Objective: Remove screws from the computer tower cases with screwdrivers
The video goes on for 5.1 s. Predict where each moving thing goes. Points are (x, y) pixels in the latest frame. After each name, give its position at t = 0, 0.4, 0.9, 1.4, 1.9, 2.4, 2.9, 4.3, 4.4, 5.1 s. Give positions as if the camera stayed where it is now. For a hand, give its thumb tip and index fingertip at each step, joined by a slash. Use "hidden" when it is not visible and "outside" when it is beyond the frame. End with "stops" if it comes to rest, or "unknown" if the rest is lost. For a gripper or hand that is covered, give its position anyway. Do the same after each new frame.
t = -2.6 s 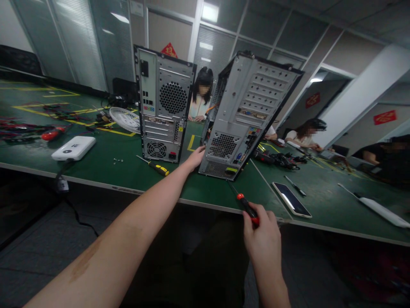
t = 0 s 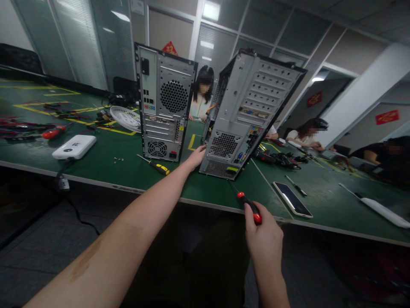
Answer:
red and black screwdriver: (246, 202) (245, 202) (248, 203) (244, 203) (244, 204) (239, 197) (241, 200) (238, 199) (238, 199) (239, 204)
right hand: (248, 205)/(250, 202) (248, 204)/(249, 206) (250, 207)/(251, 202) (248, 203)/(247, 210) (244, 208)/(245, 204) (240, 206)/(241, 206) (241, 204)/(244, 210) (244, 211)/(241, 205) (242, 210)/(241, 206) (248, 200)/(244, 212)

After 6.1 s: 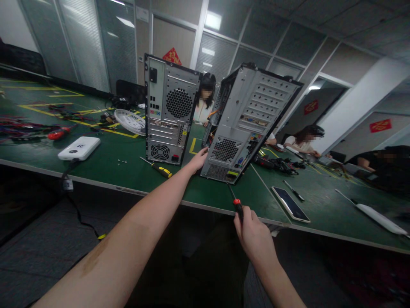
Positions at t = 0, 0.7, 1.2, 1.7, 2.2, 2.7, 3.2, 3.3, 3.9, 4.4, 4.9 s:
right hand: (238, 214)/(239, 215) (241, 214)/(239, 209) (253, 201)/(250, 213) (243, 214)/(241, 211) (246, 204)/(248, 212) (238, 213)/(240, 214) (245, 203)/(244, 211) (240, 206)/(243, 213) (241, 204)/(244, 211) (239, 211)/(244, 211) (242, 207)/(243, 215)

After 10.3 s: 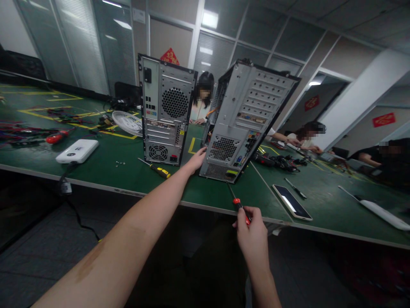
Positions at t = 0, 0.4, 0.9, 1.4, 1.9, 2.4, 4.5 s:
red and black screwdriver: (240, 206) (240, 207) (240, 207) (240, 205) (237, 205) (236, 205) (249, 186)
right hand: (241, 208)/(241, 210) (238, 211)/(245, 211) (238, 213)/(241, 210) (239, 208)/(240, 209) (235, 211)/(236, 210) (235, 209)/(238, 212) (247, 189)/(248, 185)

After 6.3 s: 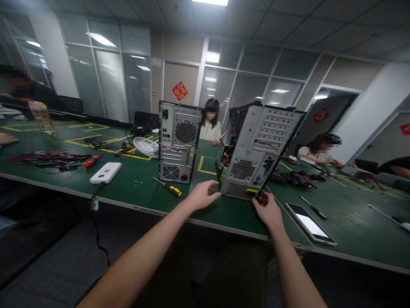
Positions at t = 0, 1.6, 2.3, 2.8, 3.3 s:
red and black screwdriver: (261, 199) (261, 209) stops
yellow and black screwdriver: (170, 188) (198, 166) (203, 170) (220, 185) (229, 235)
small computer tower with round fan grilles: (179, 143) (179, 144) (187, 148) (196, 150) (196, 150)
right hand: (252, 200)/(257, 194) (193, 165)/(193, 166) (198, 173)/(196, 172) (212, 182)/(213, 187) (216, 234)/(220, 241)

